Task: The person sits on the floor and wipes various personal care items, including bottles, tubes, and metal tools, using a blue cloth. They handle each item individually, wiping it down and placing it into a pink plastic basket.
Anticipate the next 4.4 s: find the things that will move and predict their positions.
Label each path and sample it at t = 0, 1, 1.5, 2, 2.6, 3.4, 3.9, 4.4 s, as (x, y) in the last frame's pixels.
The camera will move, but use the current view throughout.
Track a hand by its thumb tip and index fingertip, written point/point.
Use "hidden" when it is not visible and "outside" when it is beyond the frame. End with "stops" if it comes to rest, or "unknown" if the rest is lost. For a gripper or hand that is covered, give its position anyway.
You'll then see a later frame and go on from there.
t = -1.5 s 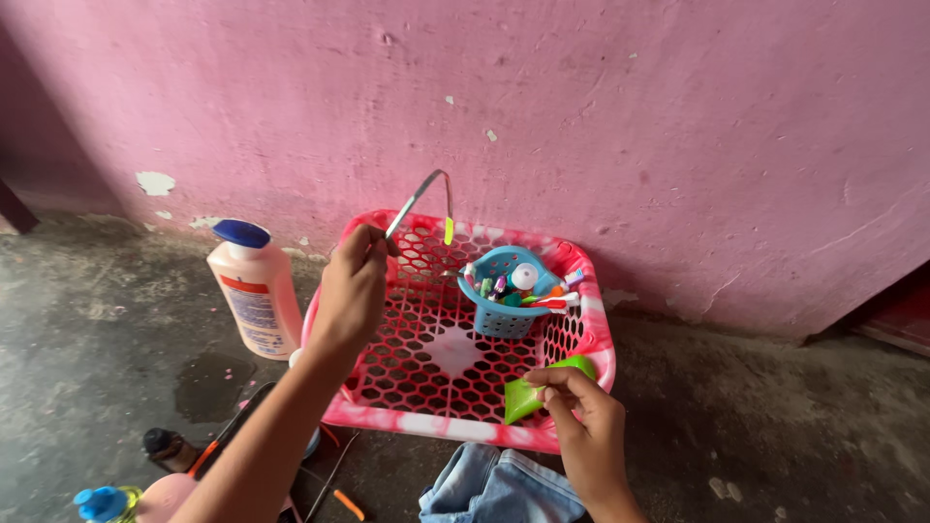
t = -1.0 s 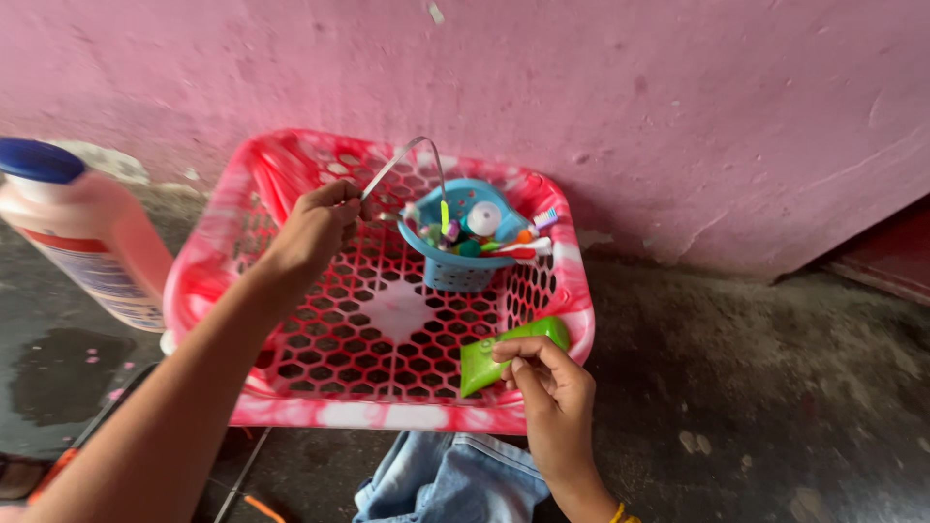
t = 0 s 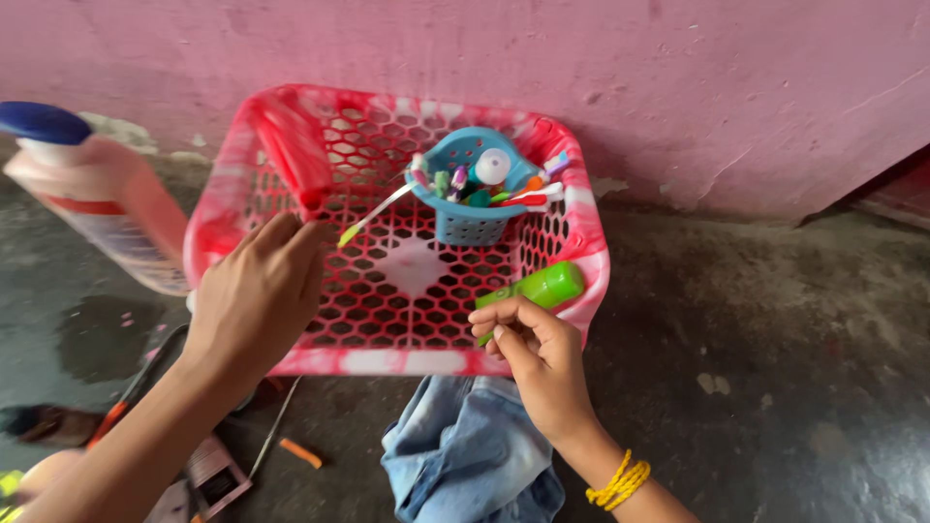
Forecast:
metal tongue cleaner with orange tips: (298, 452) (249, 479) (246, 482) (371, 493) (411, 427) (480, 354) (466, 377) (479, 400)
blue denim cloth: (468, 453) (468, 453) (468, 453) (468, 453) (468, 453) outside (481, 520) (493, 518)
left hand: (319, 259)/(320, 241) (201, 491)/(187, 488) outside outside (352, 499)/(382, 463) (440, 463)/(448, 443) outside/(451, 506) outside/(465, 520)
right hand: (496, 329)/(476, 322) (447, 446)/(422, 447) (553, 480)/(573, 424) (562, 470)/(567, 466) (512, 431)/(526, 381) (521, 491)/(487, 470) (489, 470)/(483, 464) (508, 460)/(499, 474)

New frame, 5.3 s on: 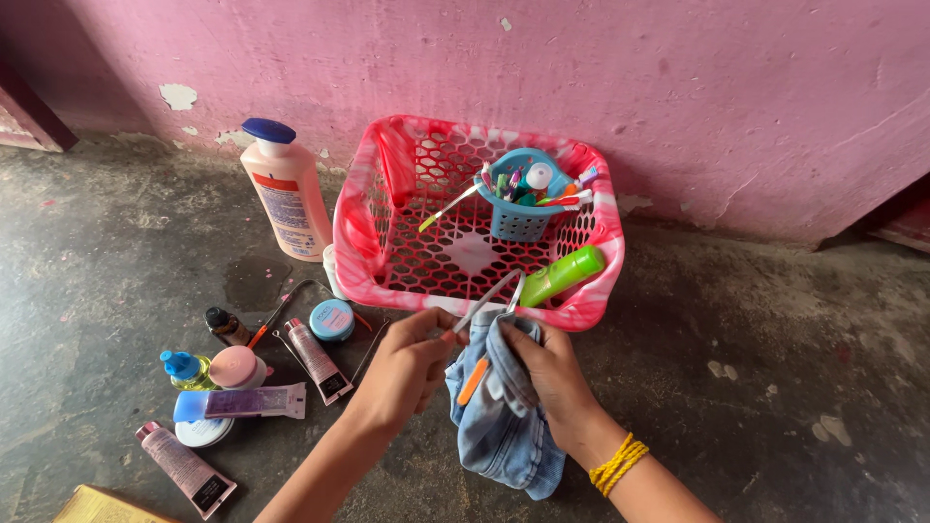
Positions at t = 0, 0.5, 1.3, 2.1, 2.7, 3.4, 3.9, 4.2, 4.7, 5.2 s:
metal tongue cleaner with orange tips: (497, 298) (500, 275) (468, 289) (485, 287) (443, 182) (431, 101) (476, 128) (457, 167) (452, 197) (458, 211)
blue denim cloth: (504, 410) (504, 412) (508, 425) (521, 355) (509, 363) stops
left hand: (451, 335)/(463, 345) (478, 287)/(485, 311) (457, 320)/(465, 339) (453, 298)/(461, 292) (438, 189)/(443, 163) (413, 109)/(419, 95) (458, 139)/(463, 129) (457, 169)/(458, 160) (446, 178)/(449, 158) (398, 239)/(404, 232)
right hand: (505, 326)/(489, 332) (500, 314)/(499, 310) (493, 327)/(494, 324) (558, 322)/(578, 311) (578, 282)/(567, 268) (598, 191)/(595, 182) (592, 201)/(585, 194) (588, 203)/(581, 194) (563, 209)/(551, 205) (486, 261)/(472, 262)

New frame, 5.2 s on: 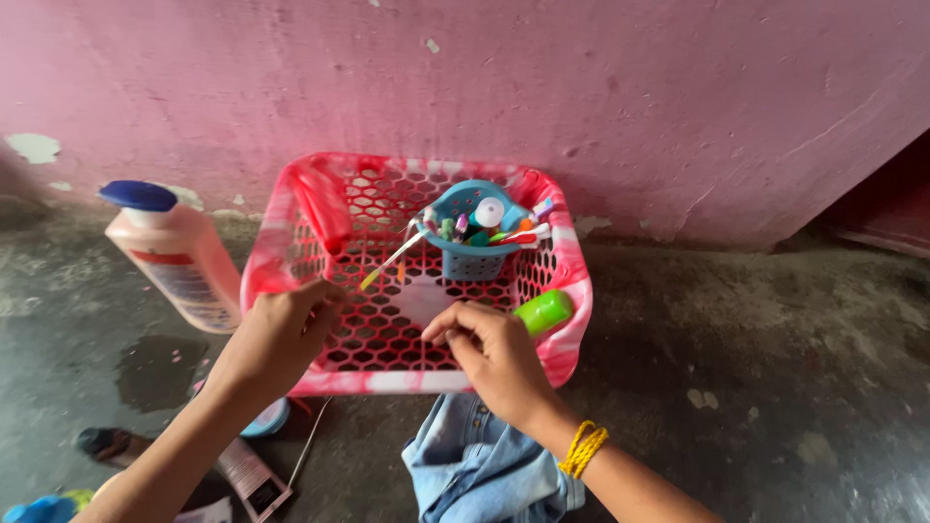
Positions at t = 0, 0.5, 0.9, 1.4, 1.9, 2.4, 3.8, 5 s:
metal tongue cleaner with red-orange tips: (202, 380) (202, 380) (202, 380) (217, 362) (249, 389) (175, 427) (267, 445) (327, 432)
blue denim cloth: (484, 465) (484, 465) (484, 465) (484, 465) (484, 465) (484, 465) outside outside
left hand: (334, 309)/(342, 295) (209, 441)/(201, 443) (192, 434)/(198, 431) (194, 396)/(192, 392) (193, 403)/(188, 394) (127, 512)/(145, 464) outside/(331, 510) outside
right hand: (447, 331)/(431, 335) (402, 484)/(395, 488) (345, 503)/(342, 500) (313, 467)/(305, 465) (342, 473)/(332, 471) (488, 467)/(474, 453) outside/(314, 516) (357, 474)/(344, 473)

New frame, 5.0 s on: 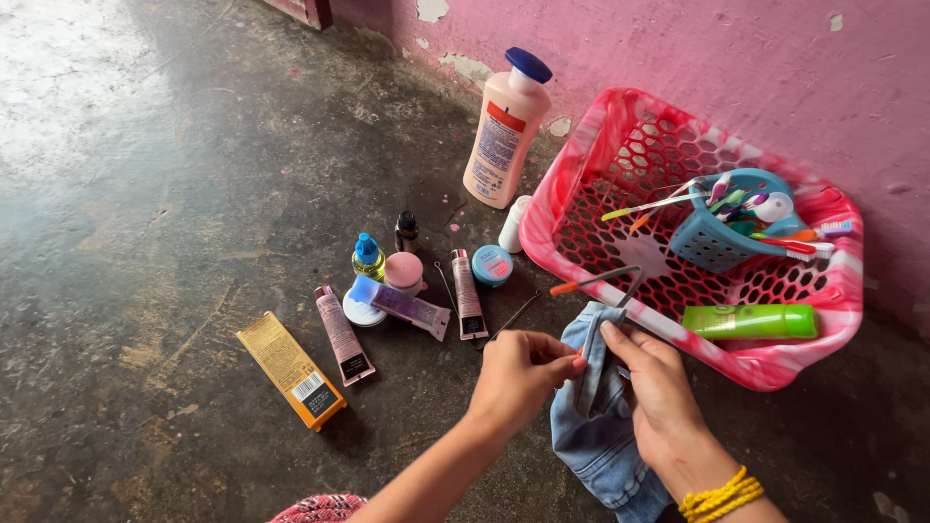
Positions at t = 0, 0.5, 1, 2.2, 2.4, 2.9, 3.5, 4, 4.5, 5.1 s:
metal tongue cleaner with red-orange tips: (613, 282) (606, 284) (585, 250) (602, 297) (596, 299) (593, 305) (596, 345) (615, 340) (610, 361) (618, 366)
blue denim cloth: (603, 421) (604, 416) (622, 407) (606, 424) (608, 425) (603, 428) (606, 430) (599, 428) (611, 435) (620, 439)
left hand: (582, 361)/(572, 361) (582, 354)/(571, 353) (541, 296)/(544, 306) (594, 305)/(596, 314) (596, 286)/(586, 309) (568, 357)/(552, 363) (581, 376)/(579, 374) (569, 378)/(575, 373) (585, 402)/(581, 390) (603, 401)/(597, 404)
right hand: (611, 326)/(595, 323) (614, 326)/(598, 338) (671, 327)/(656, 323) (603, 323)/(605, 307) (588, 339)/(600, 321) (600, 335)/(612, 323) (600, 337)/(603, 328) (592, 347)/(602, 337) (608, 337)/(619, 327) (608, 345)/(615, 322)

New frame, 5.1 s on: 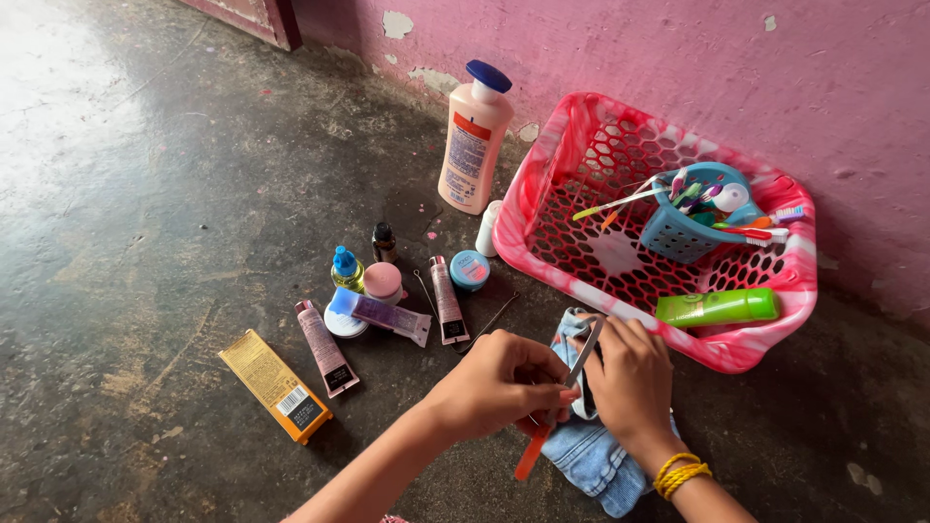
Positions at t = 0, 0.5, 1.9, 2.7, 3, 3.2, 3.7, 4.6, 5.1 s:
metal tongue cleaner with red-orange tips: (581, 360) (579, 319) (563, 276) (666, 254) (764, 82) (728, 93) (669, 166) hidden hidden
blue denim cloth: (599, 433) (598, 429) (596, 416) (598, 404) stops
left hand: (568, 395)/(564, 399) (585, 360)/(579, 358) (551, 296)/(568, 301) (637, 256)/(638, 258) (667, 149)/(671, 144) (680, 106)/(690, 102) (645, 166)/(651, 168) (543, 257)/(545, 246) (421, 320)/(419, 320)
right hand: (576, 341)/(581, 319) (597, 331)/(611, 324) (669, 402)/(641, 387) (664, 290)/(663, 285) (747, 253)/(761, 232) (750, 262)/(756, 247) (718, 276)/(725, 260) (638, 385)/(651, 332) (564, 365)/(568, 336)

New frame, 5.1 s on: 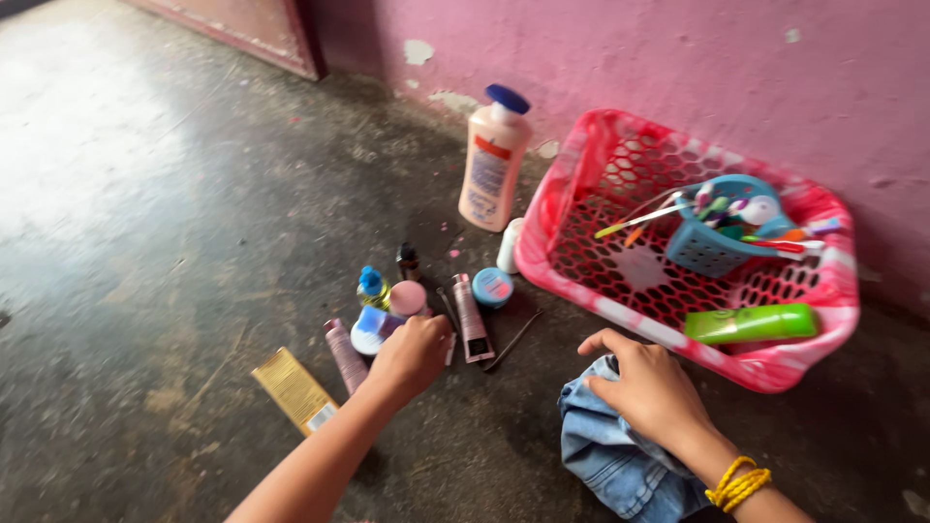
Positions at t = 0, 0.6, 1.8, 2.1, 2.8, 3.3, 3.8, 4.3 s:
plain steel tongue cleaner: (511, 341) (511, 341) (505, 346) (523, 315) (617, 345) (601, 335) (618, 299) (681, 317)
blue denim cloth: (618, 447) (618, 447) (618, 447) (626, 447) (623, 456) (618, 441) (651, 426) (686, 419)
left hand: (446, 338)/(444, 338) (472, 326)/(471, 326) (460, 343)/(461, 340) (476, 329)/(489, 315) (623, 399)/(598, 368) (608, 388)/(593, 388) (620, 344)/(646, 360) (667, 360)/(688, 373)
right hand: (589, 384)/(593, 354) (542, 401)/(537, 367) (553, 379)/(552, 363) (573, 430)/(586, 398) (659, 374)/(636, 371) (620, 402)/(603, 392) (731, 364)/(696, 349) (809, 376)/(762, 373)

